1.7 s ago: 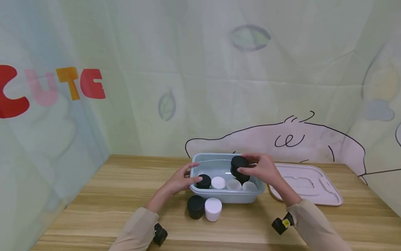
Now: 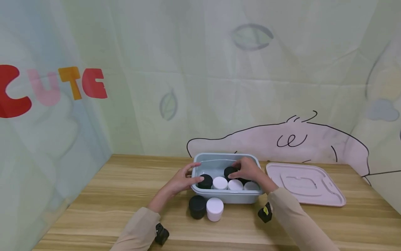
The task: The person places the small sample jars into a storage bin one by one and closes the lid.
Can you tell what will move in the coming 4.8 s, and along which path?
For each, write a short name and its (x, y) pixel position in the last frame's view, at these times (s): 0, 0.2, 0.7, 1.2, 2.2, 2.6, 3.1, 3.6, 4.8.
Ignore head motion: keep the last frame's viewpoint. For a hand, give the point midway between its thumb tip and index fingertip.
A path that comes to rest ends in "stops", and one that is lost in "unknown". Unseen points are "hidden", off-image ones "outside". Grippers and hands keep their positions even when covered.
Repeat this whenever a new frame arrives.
small white jar: (215, 208) (215, 208) (215, 208) (215, 208) (215, 208) (213, 211) (214, 213) (221, 200) (217, 167)
right hand: (223, 170) (224, 168) (227, 167) (227, 190) (209, 209) (205, 210) (205, 211) (213, 195) (207, 166)

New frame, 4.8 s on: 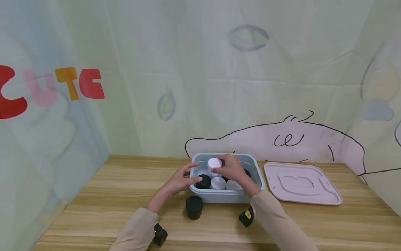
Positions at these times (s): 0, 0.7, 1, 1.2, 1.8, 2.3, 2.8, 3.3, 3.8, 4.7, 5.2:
small black jar: (194, 207) (194, 207) (194, 207) (194, 207) (194, 207) (194, 207) (194, 207) (192, 210) (193, 210) (208, 191) (216, 167)
right hand: (205, 166) (206, 171) (208, 173) (208, 171) (209, 171) (196, 197) (192, 207) (189, 208) (184, 206) (198, 187) (207, 162)

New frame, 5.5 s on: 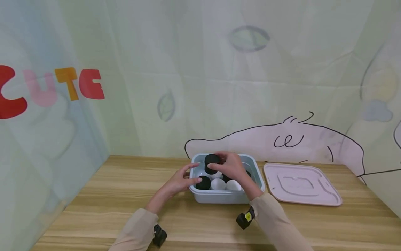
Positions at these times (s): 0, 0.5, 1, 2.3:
small black jar: (212, 164) (207, 163) (203, 168) (202, 172)
right hand: (204, 159) (198, 159) (194, 165) (201, 165)

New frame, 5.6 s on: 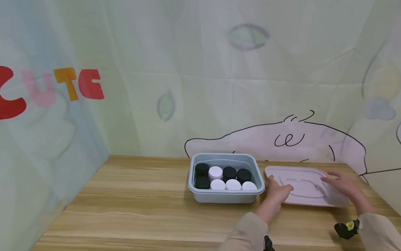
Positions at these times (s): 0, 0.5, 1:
pale pink bin lid: (305, 186) (313, 186) (309, 176)
right hand: (315, 173) (323, 171) (326, 164)

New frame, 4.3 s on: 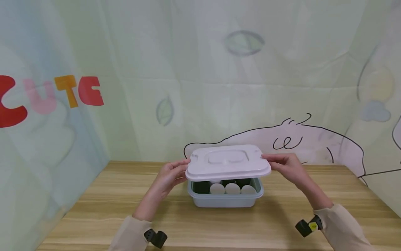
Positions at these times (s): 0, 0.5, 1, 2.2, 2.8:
pale pink bin lid: (227, 162) (225, 166) (223, 170) (225, 175) (225, 176)
left hand: (182, 163) (181, 169) (182, 173) (185, 174) (185, 175)
right hand: (255, 158) (249, 162) (247, 165) (246, 172) (247, 174)

